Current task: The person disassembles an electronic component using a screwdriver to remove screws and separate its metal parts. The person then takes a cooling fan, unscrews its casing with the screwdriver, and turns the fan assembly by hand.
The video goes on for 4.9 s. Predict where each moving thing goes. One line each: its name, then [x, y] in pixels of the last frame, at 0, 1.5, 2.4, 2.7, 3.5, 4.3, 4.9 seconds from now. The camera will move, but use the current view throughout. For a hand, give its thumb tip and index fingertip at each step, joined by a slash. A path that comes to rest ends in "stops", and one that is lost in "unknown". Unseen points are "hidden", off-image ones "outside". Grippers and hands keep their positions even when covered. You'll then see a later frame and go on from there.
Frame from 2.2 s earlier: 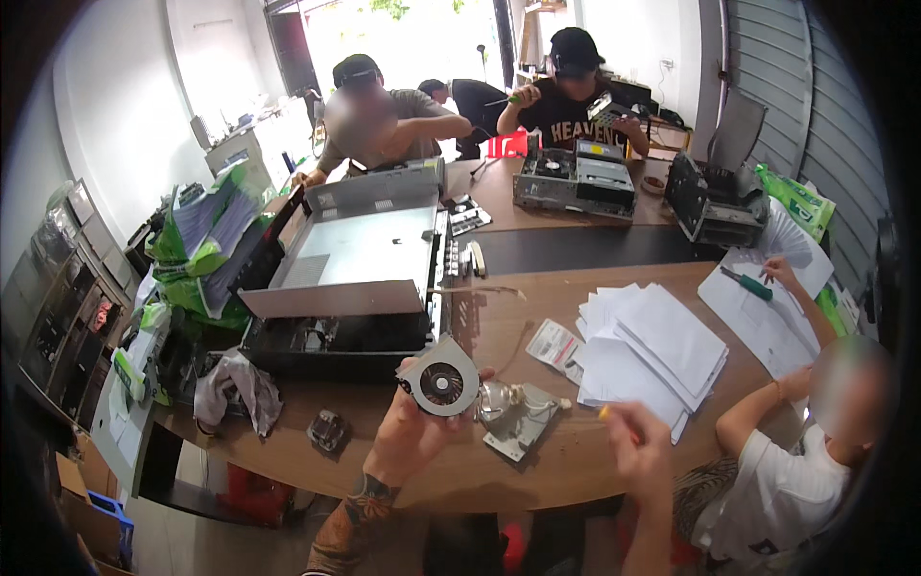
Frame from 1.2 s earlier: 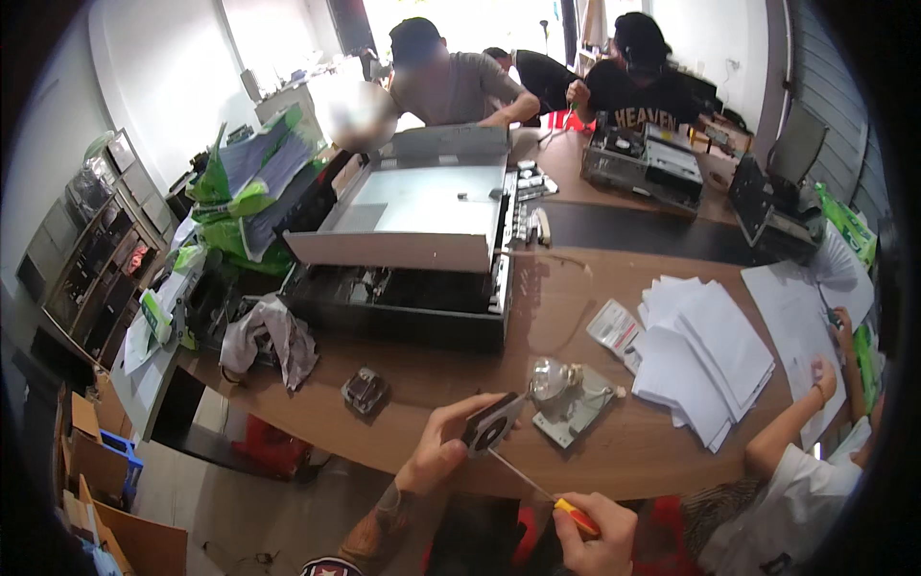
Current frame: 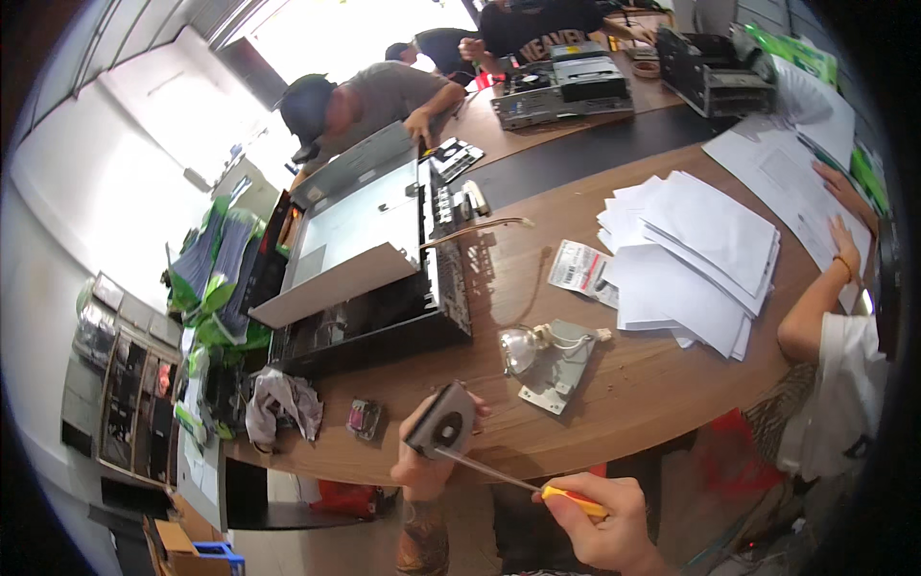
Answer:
silver and black cooling fan: [443, 423] [440, 417] [452, 420] [454, 421] [440, 412] [530, 459] [635, 402]
yellow and red handled screwdriver: [544, 491] [533, 479] [548, 474] [541, 481] [554, 480] [682, 303] [683, 299]
left hand: [426, 457]/[462, 386] [394, 440]/[459, 383] [412, 449]/[464, 390] [418, 452]/[465, 391] [391, 430]/[450, 384] [452, 459]/[514, 424] [617, 443]/[618, 389]
right hand: [559, 487]/[561, 481] [534, 489]/[541, 475] [542, 493]/[547, 474] [539, 499]/[542, 479] [551, 493]/[555, 477] [691, 330]/[709, 303] [657, 400]/[647, 401]

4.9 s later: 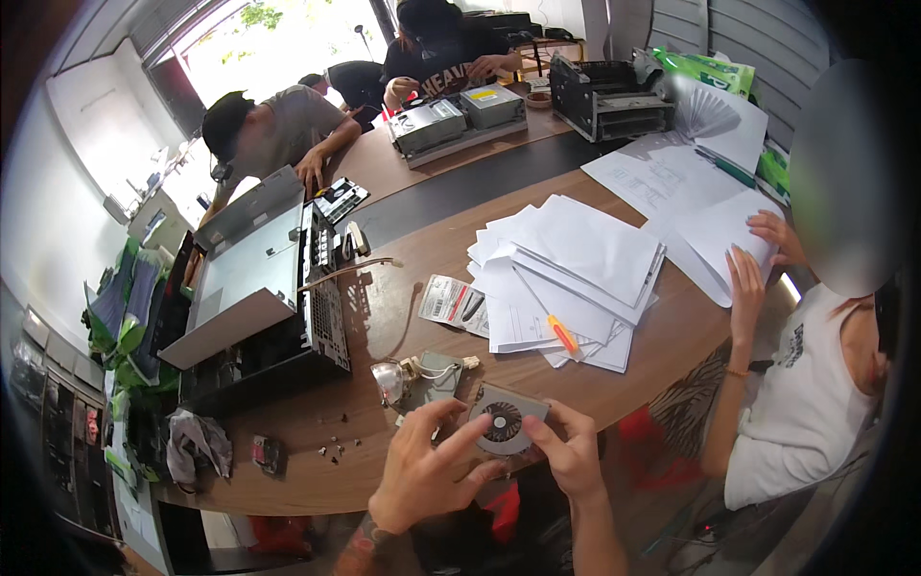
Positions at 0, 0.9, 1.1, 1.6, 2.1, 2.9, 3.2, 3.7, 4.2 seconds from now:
left hand: [494, 461]/[479, 411] [478, 446]/[464, 424] [478, 446]/[474, 417] [476, 453]/[466, 410] [479, 452]/[468, 412] [475, 458]/[479, 428] stops
right hand: [529, 417]/[523, 419] [538, 416]/[526, 416] [536, 416]/[523, 419] [522, 428]/[518, 436] stops

